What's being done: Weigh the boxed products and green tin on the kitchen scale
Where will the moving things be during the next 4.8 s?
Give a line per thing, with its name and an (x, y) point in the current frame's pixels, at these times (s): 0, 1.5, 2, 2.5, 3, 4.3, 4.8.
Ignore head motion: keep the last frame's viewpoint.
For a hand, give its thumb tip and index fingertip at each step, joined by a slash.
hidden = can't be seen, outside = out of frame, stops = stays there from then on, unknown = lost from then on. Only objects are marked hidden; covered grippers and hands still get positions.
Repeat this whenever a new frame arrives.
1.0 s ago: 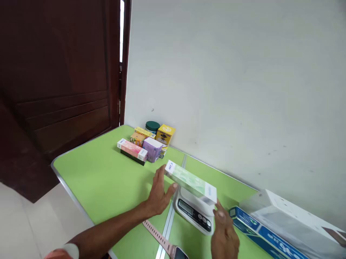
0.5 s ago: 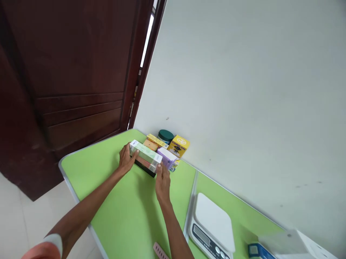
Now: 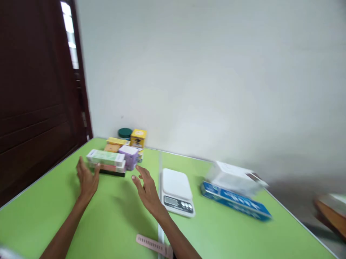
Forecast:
blue toothpaste box: (235, 201) (182, 177) (178, 178) (180, 179) (139, 164) (127, 151) (127, 151)
left hand: (100, 163)/(82, 156) (167, 174)/(153, 164) (149, 169)/(148, 168) (162, 180)/(152, 169) (120, 162)/(111, 155) (210, 189)/(193, 168) unknown
right hand: (134, 176)/(134, 165) (212, 187)/(203, 180) (216, 190)/(204, 190) (206, 193)/(202, 185) (160, 175)/(163, 165) (260, 205)/(256, 199) (273, 194)/(252, 187)

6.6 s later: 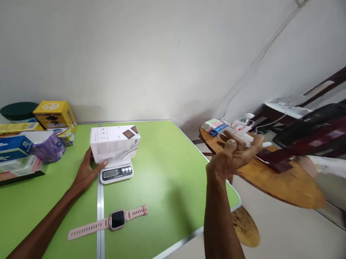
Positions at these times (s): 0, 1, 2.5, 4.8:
blue toothpaste box: (13, 148) (13, 148) (13, 148) (115, 153)
large white box with brown squares: (115, 143) (122, 144) outside (5, 189)
left hand: (109, 160)/(101, 146) (106, 160)/(98, 146) outside (99, 170)/(94, 163)
right hand: (225, 140)/(246, 132) (162, 139)/(162, 133) outside/(6, 191) (143, 150)/(138, 145)

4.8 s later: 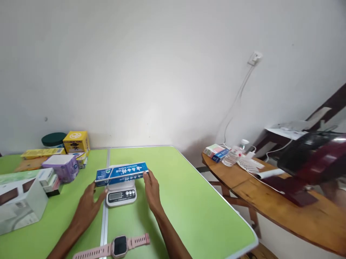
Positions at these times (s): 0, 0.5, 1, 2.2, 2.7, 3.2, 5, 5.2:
blue toothpaste box: (122, 174) (123, 177) (121, 179) (129, 170) (152, 150) stops
large white box with brown squares: (19, 206) (19, 206) (19, 206) (19, 206) hidden hidden (25, 209) (65, 182)
left hand: (107, 188)/(103, 182) (103, 191)/(94, 179) (104, 188)/(96, 177) (113, 180)/(107, 171) (145, 153)/(141, 150) unknown

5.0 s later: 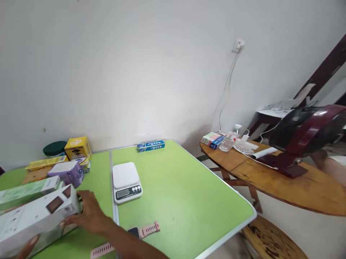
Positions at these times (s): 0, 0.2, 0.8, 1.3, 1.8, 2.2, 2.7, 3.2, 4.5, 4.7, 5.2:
light green and white toothpaste box: (28, 193) (28, 193) (28, 193) (28, 193) (28, 193) (28, 193) (28, 193) (28, 193) (28, 193) (36, 194) (55, 192)
blue toothpaste box: (151, 146) (151, 146) (151, 146) (151, 146) (151, 146) (153, 146) (154, 150) (157, 155) (155, 148) stops
large white box with brown squares: (38, 219) (72, 189) (125, 164) (124, 166) (122, 165) (121, 167) (136, 135) (154, 137) stops
right hand: (55, 235)/(73, 193) (90, 199)/(100, 173) (136, 169)/(137, 157) (153, 166)/(147, 168) (143, 171)/(143, 162) (151, 150)/(151, 146) (148, 151)/(150, 144) (155, 157)/(157, 148) (64, 204)/(71, 187) (50, 203)/(57, 188) (67, 197)/(77, 180)

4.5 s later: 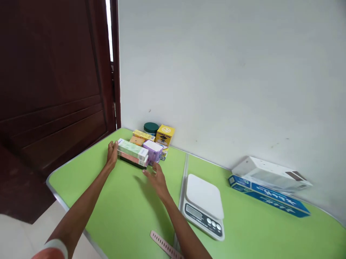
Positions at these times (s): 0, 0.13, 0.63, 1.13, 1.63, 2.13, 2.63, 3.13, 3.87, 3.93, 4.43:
light green and white toothpaste box: (132, 150) (132, 150) (140, 156) (142, 152) (207, 190) (206, 193) (208, 191) (278, 195) (279, 188) (278, 188) (282, 194)
right hand: (146, 172)/(151, 162) (138, 164)/(143, 156) (149, 168)/(157, 160) (156, 167)/(168, 155) (239, 213)/(235, 200) (252, 221)/(234, 205) (249, 220)/(237, 204) (345, 226)/(317, 210) (331, 206)/(308, 200) (333, 208)/(309, 201) (327, 243)/(307, 229)

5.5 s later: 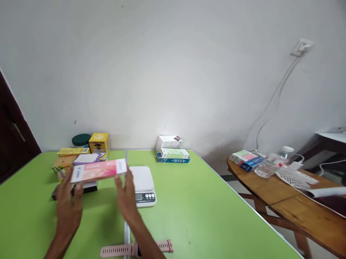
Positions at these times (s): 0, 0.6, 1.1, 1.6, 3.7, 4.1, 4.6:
pink and white toothpaste box: (99, 170) (137, 177) (136, 181) (147, 168) (174, 149) stops
slim black and silver box: (76, 189) (76, 189) (76, 189) (76, 189) (84, 195) (139, 175) (141, 177)
left hand: (80, 185)/(76, 174) (123, 185)/(120, 178) (128, 185)/(120, 174) (142, 171)/(135, 163) (74, 199)/(60, 194) (132, 181)/(120, 172) (124, 179)/(118, 173)
right hand: (116, 178)/(124, 167) (159, 180)/(154, 174) (165, 169)/(160, 167) (173, 171)/(170, 164) (96, 194)/(107, 181) (153, 175)/(154, 168) (164, 178)/(161, 174)

